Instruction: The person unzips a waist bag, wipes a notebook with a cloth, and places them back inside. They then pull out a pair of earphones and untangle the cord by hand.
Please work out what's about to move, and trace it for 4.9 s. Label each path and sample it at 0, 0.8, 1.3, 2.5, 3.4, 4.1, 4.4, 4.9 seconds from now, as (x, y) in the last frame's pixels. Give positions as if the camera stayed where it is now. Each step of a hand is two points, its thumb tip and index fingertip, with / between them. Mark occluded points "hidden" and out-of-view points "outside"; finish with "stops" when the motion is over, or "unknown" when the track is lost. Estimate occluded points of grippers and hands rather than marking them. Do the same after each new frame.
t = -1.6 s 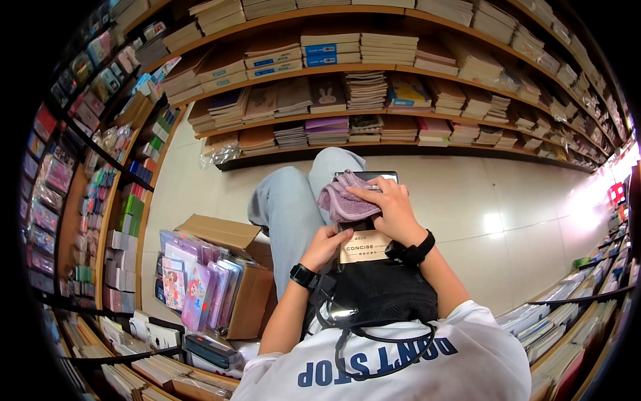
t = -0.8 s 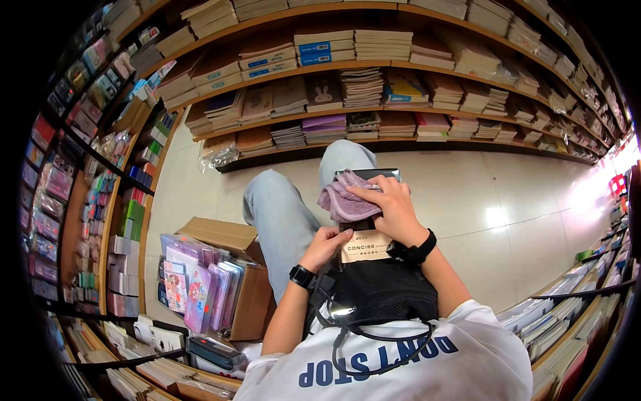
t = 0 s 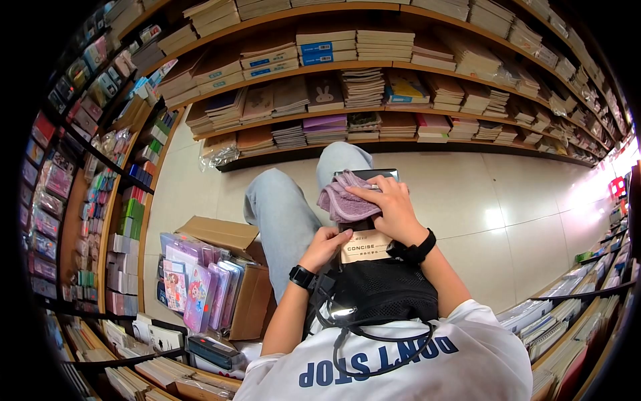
purple cleaning cloth: (348, 197) (347, 196) (346, 197) (346, 197) (347, 197) (356, 202) (373, 195) (371, 230)
right hand: (383, 211)/(352, 190) (381, 211)/(352, 188) (381, 211)/(352, 188) (380, 212)/(351, 190) (381, 211)/(353, 188) (389, 215)/(358, 196) (403, 209)/(378, 185) (404, 235)/(375, 222)

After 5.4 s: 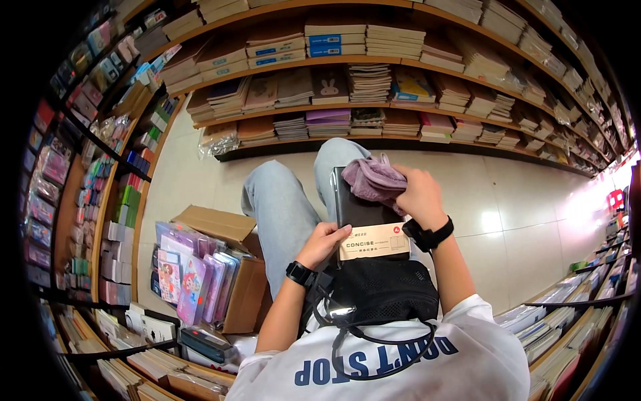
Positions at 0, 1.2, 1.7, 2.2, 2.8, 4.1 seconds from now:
purple cleaning cloth: (376, 180) (345, 194) (340, 186) (359, 233) (360, 172) (366, 177)
left hand: (351, 226)/(346, 243) (347, 228)/(347, 240) (347, 228)/(346, 242) (345, 234)/(352, 229) (349, 225)/(345, 241) (346, 227)/(342, 242)
right hand: (403, 195)/(394, 169) (377, 201)/(363, 182) (370, 199)/(356, 178) (391, 242)/(375, 225) (382, 185)/(376, 162) (381, 192)/(374, 173)

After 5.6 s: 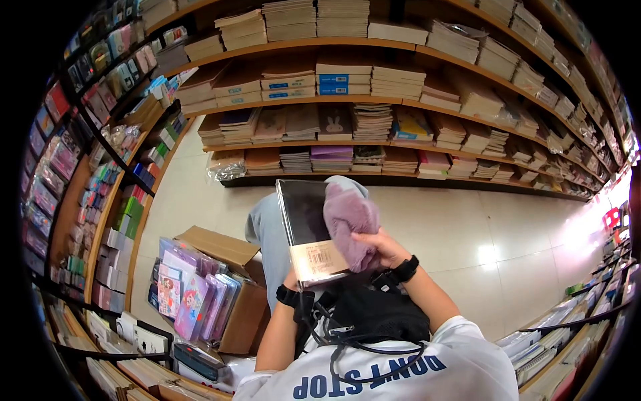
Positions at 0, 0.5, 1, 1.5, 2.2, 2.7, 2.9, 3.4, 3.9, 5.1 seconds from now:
purple cleaning cloth: (352, 223) (373, 242) (362, 193) (352, 243) (344, 250) (349, 244) (350, 244) (345, 241) (339, 241) (326, 206)
black notebook with tan label: (316, 231) (363, 231) (363, 236) (365, 233) (361, 237) (363, 237) (363, 237) (358, 237) (355, 235) (336, 232)
left hand: (306, 249)/(319, 246) (344, 260)/(331, 228) (345, 261)/(330, 231) (340, 252)/(337, 235) (339, 255)/(338, 242) (338, 255)/(335, 239) (338, 254)/(341, 244) (342, 256)/(342, 237) (343, 258)/(343, 240) (323, 242)/(322, 249)
right hand: (352, 235)/(347, 220) (388, 260)/(381, 230) (383, 214)/(380, 197) (380, 253)/(371, 232) (371, 251)/(349, 238) (377, 249)/(356, 231) (376, 250)/(357, 229) (361, 247)/(353, 232) (361, 244)/(350, 230) (342, 215)/(331, 195)

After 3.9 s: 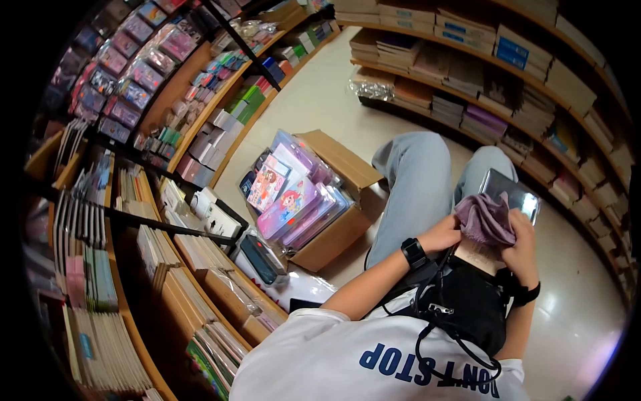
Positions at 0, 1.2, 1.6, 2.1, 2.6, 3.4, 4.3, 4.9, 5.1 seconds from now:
purple cleaning cloth: (485, 220) (475, 172) (436, 157) (417, 151) (437, 140) (426, 142) (441, 155) (442, 160) (442, 161)
black notebook with tan label: (497, 222) (474, 205) (452, 184) (437, 178) (442, 173) (433, 158) (453, 172) stops
left hand: (471, 236)/(478, 217) (459, 208)/(452, 214) (443, 200)/(439, 207) (436, 200)/(432, 207) (443, 198)/(437, 196) (388, 159)/(368, 138) (436, 210)/(446, 161) stops
right hand: (502, 235)/(500, 215) (487, 190)/(483, 164) (446, 164)/(437, 146) (428, 158)/(418, 145) (441, 149)/(441, 133) (447, 174)/(441, 129) (509, 304)/(510, 296) (494, 331)/(488, 333) (505, 333)/(504, 333)

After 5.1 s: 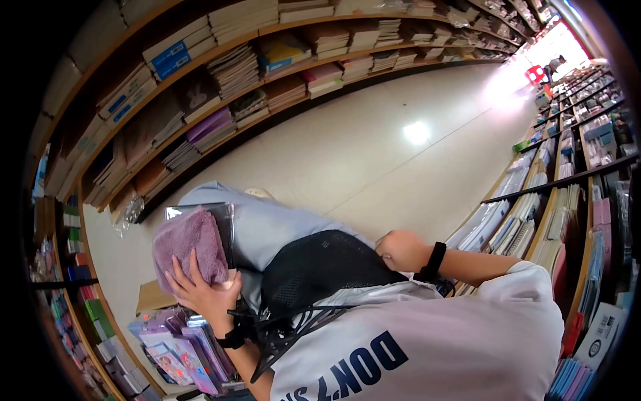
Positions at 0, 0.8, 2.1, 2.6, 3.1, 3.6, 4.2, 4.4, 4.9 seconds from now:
black notebook with tan label: (206, 245) (199, 249) (194, 251) stops
right hand: (388, 258)/(389, 258) (366, 270)/(361, 267) (341, 257)/(334, 250) (344, 252)/(340, 246) (329, 254)/(324, 250) (332, 253)/(325, 248) (342, 260)/(332, 248) (359, 262)/(355, 255) (366, 233)/(368, 238)

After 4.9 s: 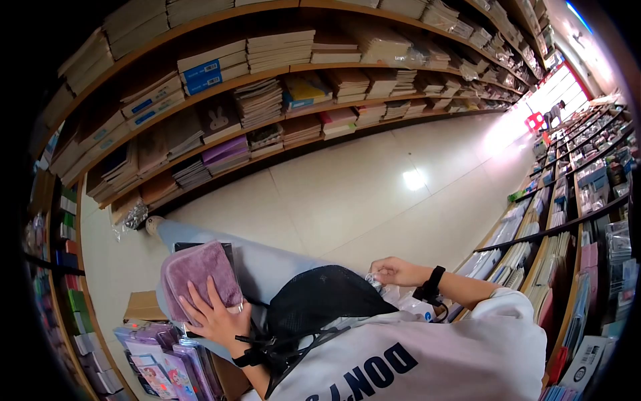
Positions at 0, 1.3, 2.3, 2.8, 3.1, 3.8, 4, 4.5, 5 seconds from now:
white wired earphones: hidden hidden (380, 265) (419, 221) (392, 193) (176, 190) (212, 168) (284, 162) (278, 182)
left hand: (239, 307)/(208, 279) (237, 304)/(209, 278) (237, 305)/(211, 278) (238, 304)/(211, 278) (238, 305)/(205, 283) (157, 253)/(151, 229) (205, 168)/(208, 164) (268, 171)/(269, 165) (253, 176)/(262, 185)
right hand: (374, 278)/(375, 282) (406, 277)/(419, 277) (392, 240)/(394, 243) (430, 191)/(426, 198) (399, 153)/(387, 167) (174, 156)/(169, 170) (218, 131)/(203, 148) (300, 150)/(293, 153) (297, 161)/(291, 156)

